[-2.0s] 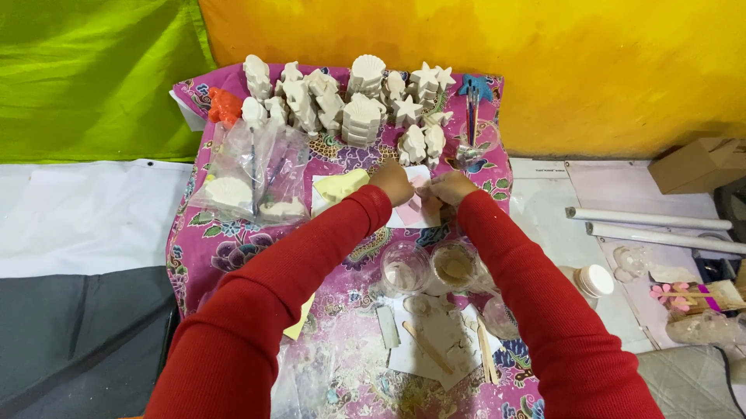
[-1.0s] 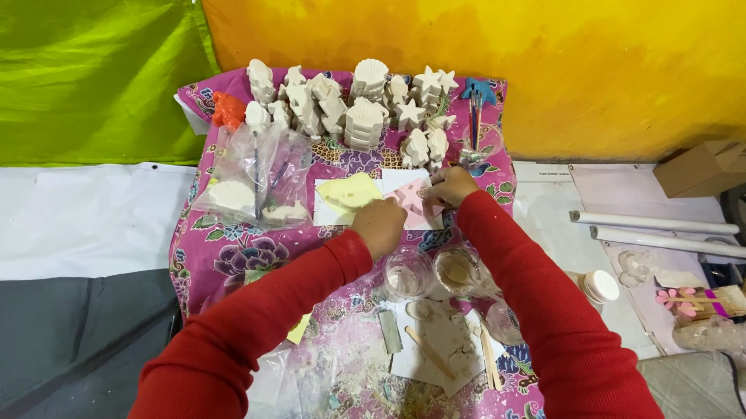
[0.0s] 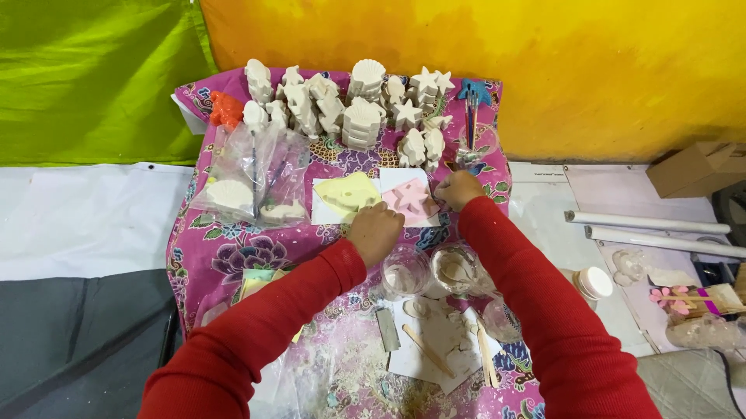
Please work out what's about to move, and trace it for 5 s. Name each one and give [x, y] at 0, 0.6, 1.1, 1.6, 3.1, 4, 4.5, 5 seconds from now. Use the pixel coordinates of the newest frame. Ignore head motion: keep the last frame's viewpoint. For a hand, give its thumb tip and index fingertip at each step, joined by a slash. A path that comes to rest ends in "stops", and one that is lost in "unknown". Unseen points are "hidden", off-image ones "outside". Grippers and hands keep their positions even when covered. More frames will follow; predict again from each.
empty clear plastic bag: [297, 378] [297, 378] [297, 378] [297, 378] [297, 378] [297, 378] [297, 378] [274, 375]
left hand: [392, 226]/[393, 227] [398, 224]/[397, 226] [389, 227]/[394, 225] [382, 237]/[388, 231] [383, 230]/[387, 229] [269, 275]/[271, 268] [278, 361]/[271, 341] [209, 353]/[200, 338]
right hand: [439, 193]/[439, 191] [436, 189]/[440, 194] [441, 190]/[436, 187] [446, 196]/[435, 196] [430, 203]/[429, 194] [386, 267]/[394, 272] [340, 406]/[336, 402] [325, 355]/[333, 351]

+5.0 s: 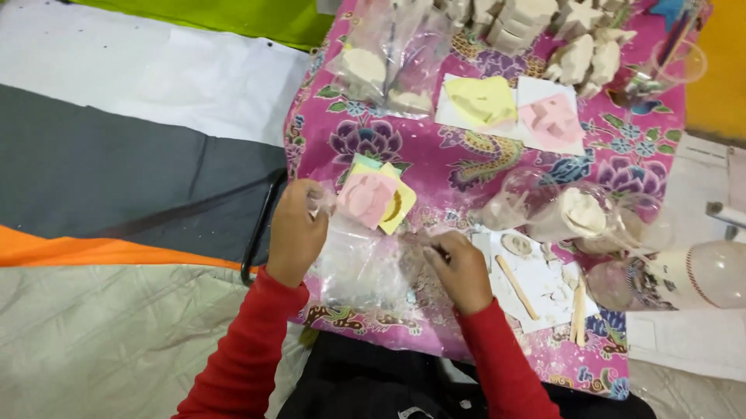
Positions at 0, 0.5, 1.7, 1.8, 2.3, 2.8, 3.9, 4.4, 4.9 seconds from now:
empty clear plastic bag: [353, 262] [354, 258] [326, 237] stops
left hand: [325, 212]/[321, 195] [332, 221]/[327, 194] [422, 203]/[425, 210] [437, 205]/[440, 209] [432, 219]/[436, 218] [452, 233]/[465, 223] [461, 214]/[456, 209] unknown
right hand: [422, 250]/[429, 249] [379, 185]/[388, 162] [448, 260]/[438, 270] [456, 268]/[446, 270] [446, 272]/[442, 272] [432, 287]/[430, 290] [597, 5]/outside outside outside

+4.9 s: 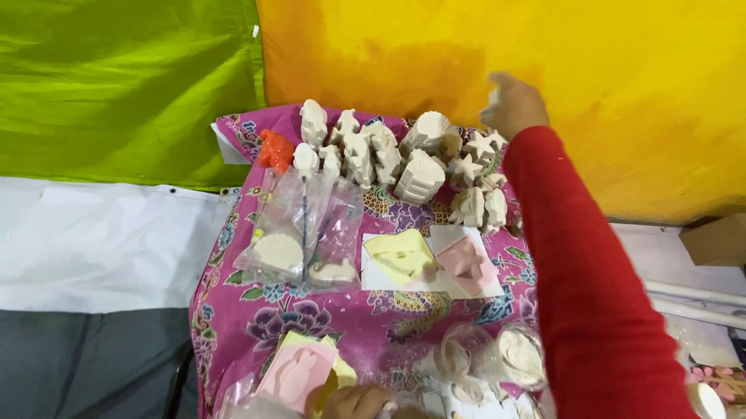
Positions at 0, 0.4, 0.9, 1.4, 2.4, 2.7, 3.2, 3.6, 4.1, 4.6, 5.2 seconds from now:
white plaster starfish: [494, 98] [441, 350] outside [391, 418] [391, 402] [395, 415] outside stops
left hand: [397, 407]/[391, 401] [373, 407]/[381, 386] outside/[395, 396] outside/[404, 384] [391, 401]/[387, 366] outside/[395, 384] outside/[406, 416] outside/[407, 408] stops
right hand: [485, 123]/[493, 80] [451, 349]/[430, 281] outside/[420, 363] outside outside outside outside outside outside outside outside

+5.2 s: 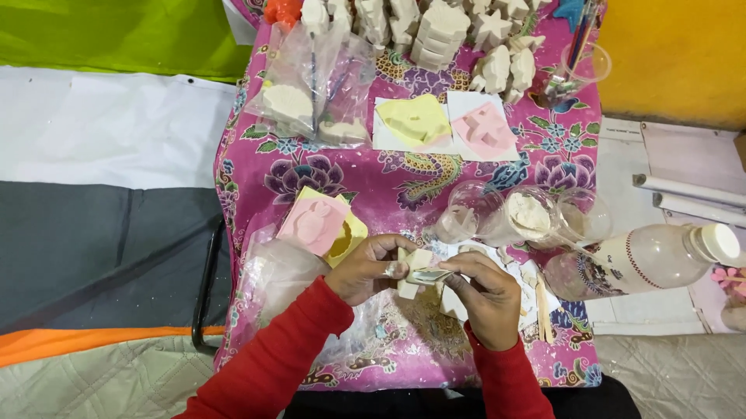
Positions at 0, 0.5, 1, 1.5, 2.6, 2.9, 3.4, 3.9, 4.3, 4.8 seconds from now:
folded gray sandpaper: [429, 276] [445, 264] [443, 266] [435, 258] [419, 258] [428, 258] [420, 256] [415, 255] [449, 244] [407, 249]
left hand: [405, 268]/[418, 250] [398, 264]/[409, 242] [401, 263]/[408, 246] [405, 266]/[412, 250] [404, 273]/[413, 252] [404, 266]/[410, 251] [406, 265]/[413, 252] [404, 266]/[410, 251] [400, 266]/[413, 238] [398, 257]/[409, 235]
right hand: [442, 281]/[441, 266] [457, 280]/[462, 258] [450, 276]/[457, 258] [445, 274]/[457, 265] [428, 274]/[437, 256] [440, 269]/[450, 255] [428, 267]/[440, 251] [427, 265]/[439, 250] [452, 255]/[468, 238] [425, 253]/[424, 240]

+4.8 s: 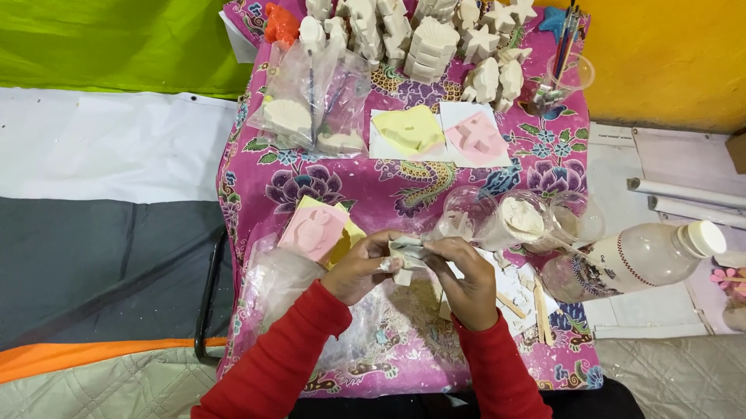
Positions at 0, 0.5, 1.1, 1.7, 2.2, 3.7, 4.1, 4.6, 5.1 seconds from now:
white plaster starfish: [403, 265] [409, 271] [406, 262] [407, 264] [406, 266] [404, 272] [411, 277] [413, 279] [421, 292]
folded gray sandpaper: [407, 250] [415, 257] [421, 263] [422, 275] [420, 275] [421, 260] [419, 256] [424, 261] [415, 262]
left hand: [398, 262]/[409, 240] [406, 273]/[417, 250] [401, 264]/[412, 244] [403, 267]/[414, 248] [401, 272]/[415, 249] [399, 268]/[410, 245] [401, 271]/[409, 253] [406, 276]/[417, 258] [413, 282]/[422, 264]
right hand: [424, 257]/[424, 243] [433, 267]/[428, 258] [437, 267]/[432, 260] [428, 274]/[416, 269] [430, 285]/[422, 272] [441, 274]/[431, 252] [424, 265]/[434, 257] [428, 266]/[439, 262] [424, 269]/[435, 268]

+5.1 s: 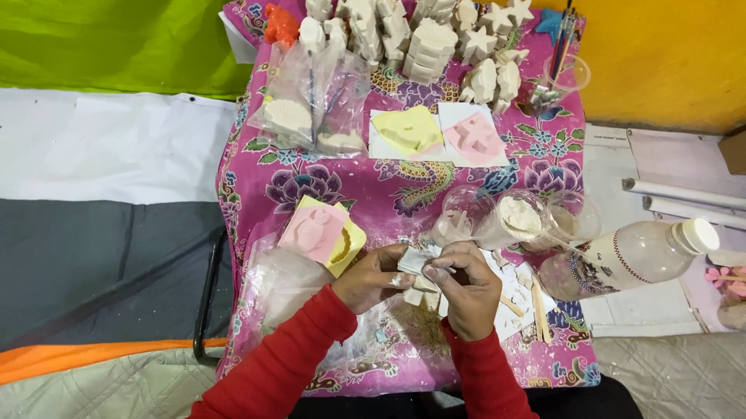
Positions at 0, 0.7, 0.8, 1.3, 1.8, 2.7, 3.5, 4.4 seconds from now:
white plaster starfish: [422, 290] [418, 282] [419, 281] [417, 276] [412, 275] [417, 277] [418, 282] [408, 266]
folded gray sandpaper: [416, 260] [428, 260] [432, 262] [439, 253] [424, 252] [422, 246] [419, 258] [430, 269]
left hand: [414, 280]/[423, 262] [409, 277]/[421, 259] [411, 276]/[423, 260] [408, 275]/[419, 260] [402, 266]/[414, 250] [406, 273]/[414, 258] [408, 274]/[416, 258] [410, 274]/[422, 248]
right hand: [425, 266]/[436, 265] [431, 265]/[444, 266] [433, 266]/[446, 267] [445, 259]/[456, 264] [428, 260]/[443, 261] [428, 254]/[439, 253] [423, 268]/[434, 265] [434, 273]/[441, 258]

